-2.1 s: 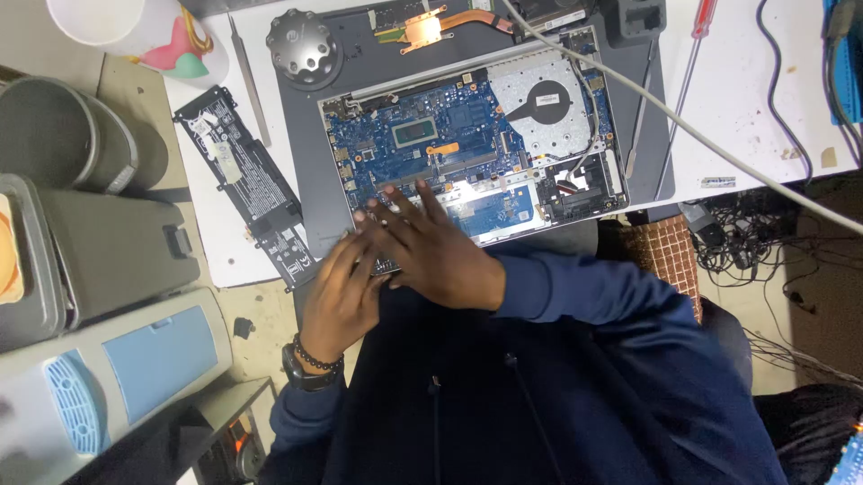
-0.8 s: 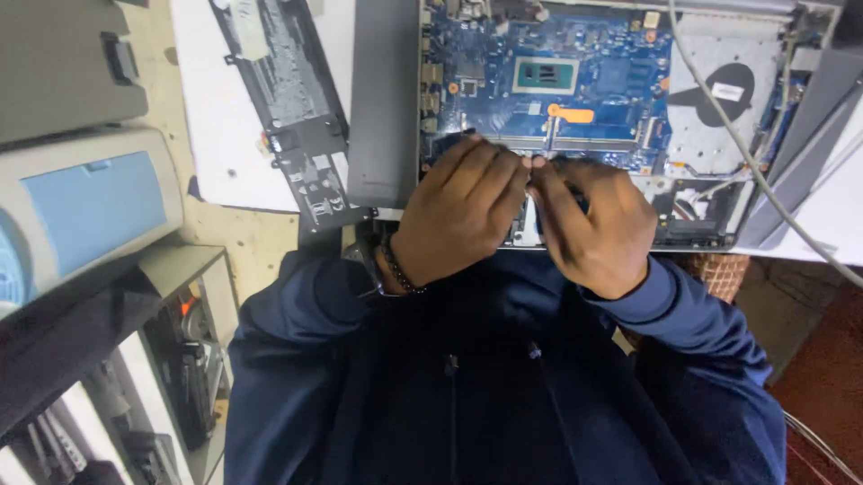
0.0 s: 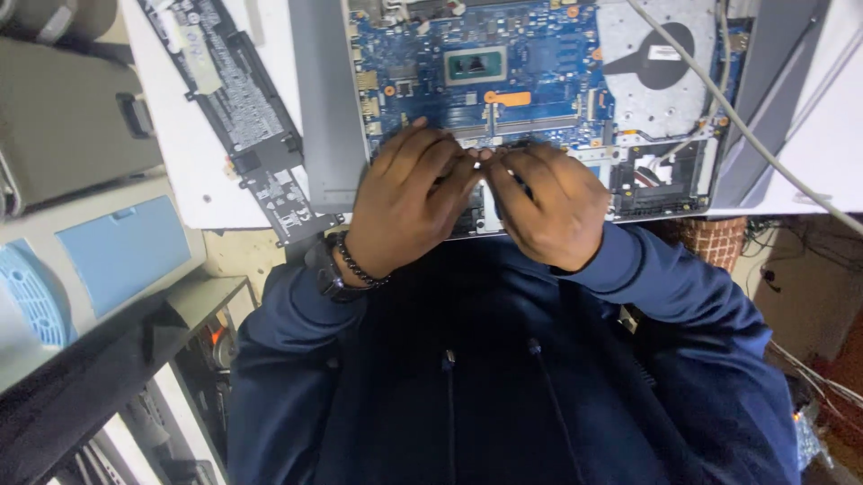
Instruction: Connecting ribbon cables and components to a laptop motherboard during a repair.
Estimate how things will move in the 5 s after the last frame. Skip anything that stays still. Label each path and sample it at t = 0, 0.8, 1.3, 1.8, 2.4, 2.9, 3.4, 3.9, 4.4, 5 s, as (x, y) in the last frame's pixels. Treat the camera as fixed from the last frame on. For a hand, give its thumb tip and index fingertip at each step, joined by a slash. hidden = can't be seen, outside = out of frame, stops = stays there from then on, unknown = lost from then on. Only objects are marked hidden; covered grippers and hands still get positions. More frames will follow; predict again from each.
right hand: (496, 173)/(487, 157) (488, 169)/(487, 160) (488, 167)/(488, 164) (493, 170)/(494, 167) (491, 178)/(493, 169) (490, 179)/(489, 163) (490, 180)/(489, 164) (489, 180)/(490, 162) (481, 174)/(484, 164) (483, 191)/(486, 164)

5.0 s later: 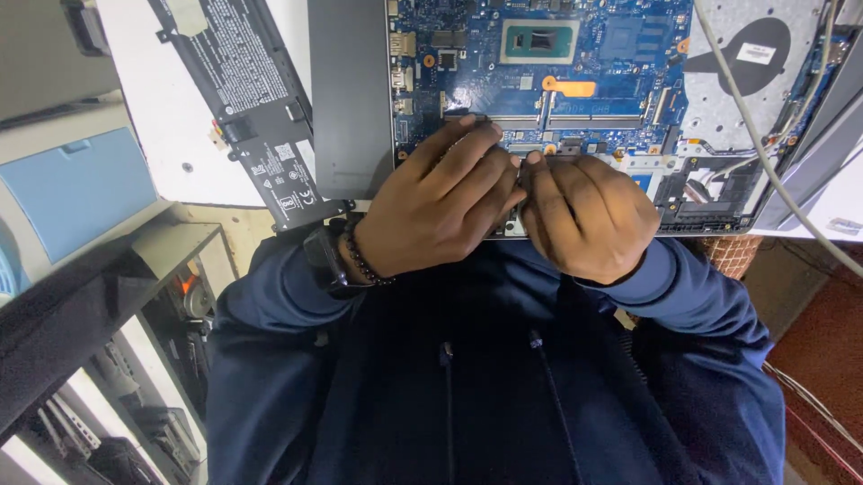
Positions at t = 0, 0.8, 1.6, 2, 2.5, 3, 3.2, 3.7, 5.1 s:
right hand: (527, 195)/(533, 163) (523, 196)/(532, 163) (530, 189)/(534, 157) (533, 186)/(541, 165) (531, 184)/(537, 170) (528, 179)/(534, 169) (529, 179)/(536, 165) (532, 175)/(533, 164) (511, 197)/(528, 156)

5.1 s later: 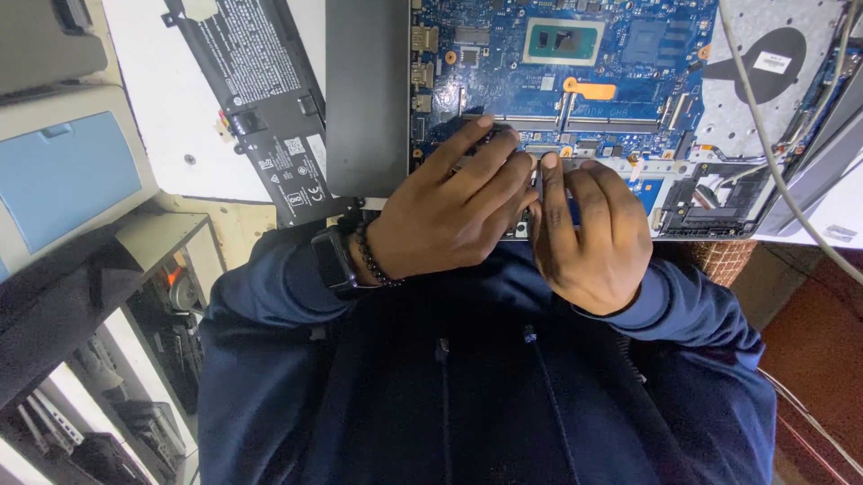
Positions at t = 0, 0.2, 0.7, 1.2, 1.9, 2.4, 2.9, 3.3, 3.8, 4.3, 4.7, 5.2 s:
left hand: (546, 199)/(531, 162) (546, 197)/(526, 166) (549, 204)/(533, 169) (543, 197)/(532, 159) (518, 151)/(519, 159) (522, 149)/(514, 161) (537, 149)/(527, 151) (539, 152)/(529, 157) (539, 154)/(543, 138) (546, 156)/(545, 132) (538, 146)/(531, 127) (527, 138)/(530, 129)
right hand: (531, 199)/(552, 157) (533, 200)/(551, 157) (541, 200)/(555, 157) (533, 200)/(551, 157) (528, 210)/(550, 157) (528, 212)/(549, 158) (525, 213)/(550, 159) (523, 213)/(542, 159) (637, 217)/(624, 178) (548, 204)/(552, 164) (537, 193)/(542, 157) (546, 203)/(542, 167)

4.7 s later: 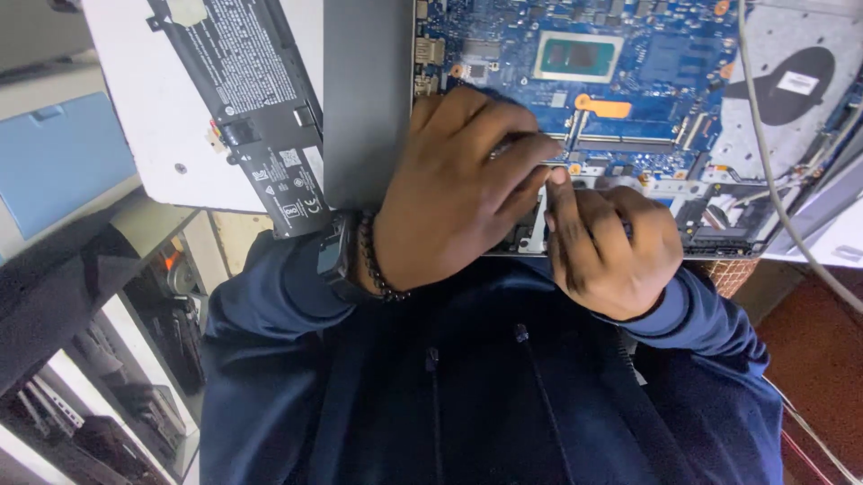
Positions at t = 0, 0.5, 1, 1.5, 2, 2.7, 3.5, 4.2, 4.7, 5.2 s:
short flat ribbon cable: (553, 170) (550, 175) (554, 174) (556, 173) (559, 177) (575, 192) (575, 194) (573, 184) (577, 189) (585, 183)
left hand: (555, 168)/(548, 151) (544, 161)/(547, 152) (555, 170)/(553, 161) (557, 176)/(555, 160) (564, 178)/(566, 157) (575, 194)/(588, 176) (570, 185)/(582, 172) (559, 191)/(573, 178) (570, 201)/(573, 187) (572, 192)/(570, 191)
right hand: (549, 212)/(557, 175) (558, 222)/(556, 186) (549, 229)/(561, 179) (532, 238)/(559, 176) (531, 236)/(563, 184) (551, 249)/(573, 192) (558, 246)/(577, 198) (552, 244)/(575, 194) (555, 243)/(576, 194) (555, 239)/(587, 185)

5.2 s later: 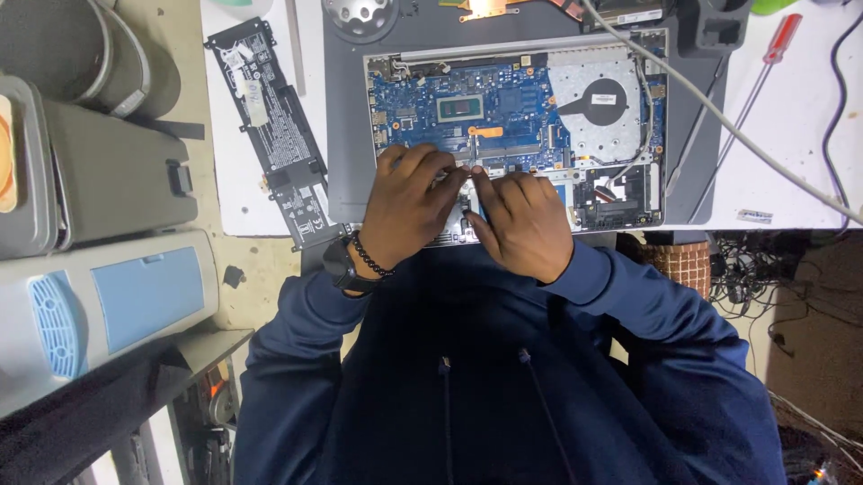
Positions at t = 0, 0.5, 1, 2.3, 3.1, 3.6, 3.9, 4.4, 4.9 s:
right hand: (470, 214)/(474, 171) (471, 213)/(473, 169) (472, 217)/(472, 180) (472, 214)/(469, 173) (483, 224)/(483, 177) (556, 225)/(571, 184) (589, 212)/(607, 169) (603, 200)/(621, 159) (596, 197)/(608, 155)

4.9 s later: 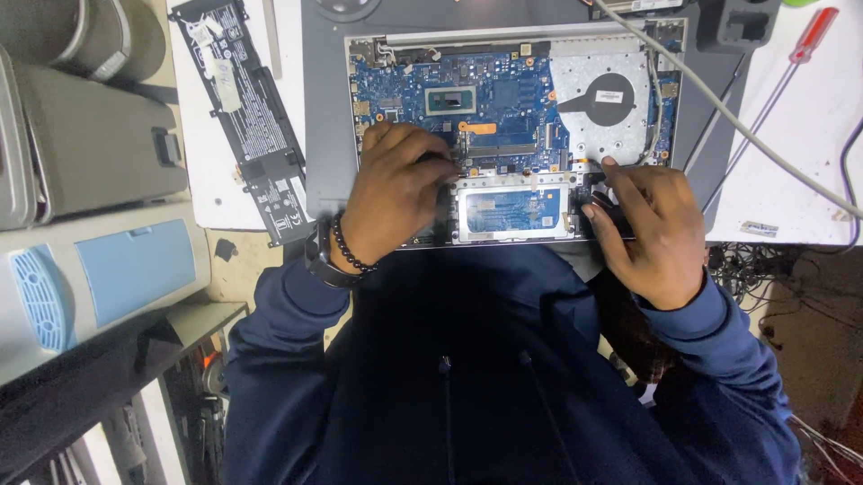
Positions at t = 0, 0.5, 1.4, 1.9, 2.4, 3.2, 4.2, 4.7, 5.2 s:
left hand: (440, 175)/(454, 177) (452, 173)/(446, 171) (413, 159)/(435, 163) (445, 202)/(434, 179) (428, 183)/(418, 188) (457, 207)/(459, 187) (502, 158)/(489, 182) (524, 166)/(499, 176) (502, 154)/(503, 165)
right hand: (591, 206)/(607, 162) (480, 244)/(480, 213) (447, 227)/(450, 176) (506, 216)/(512, 173) (555, 186)/(568, 161) (522, 184)/(532, 168) (530, 201)/(526, 185) (525, 203)/(527, 174) (531, 202)/(523, 177)

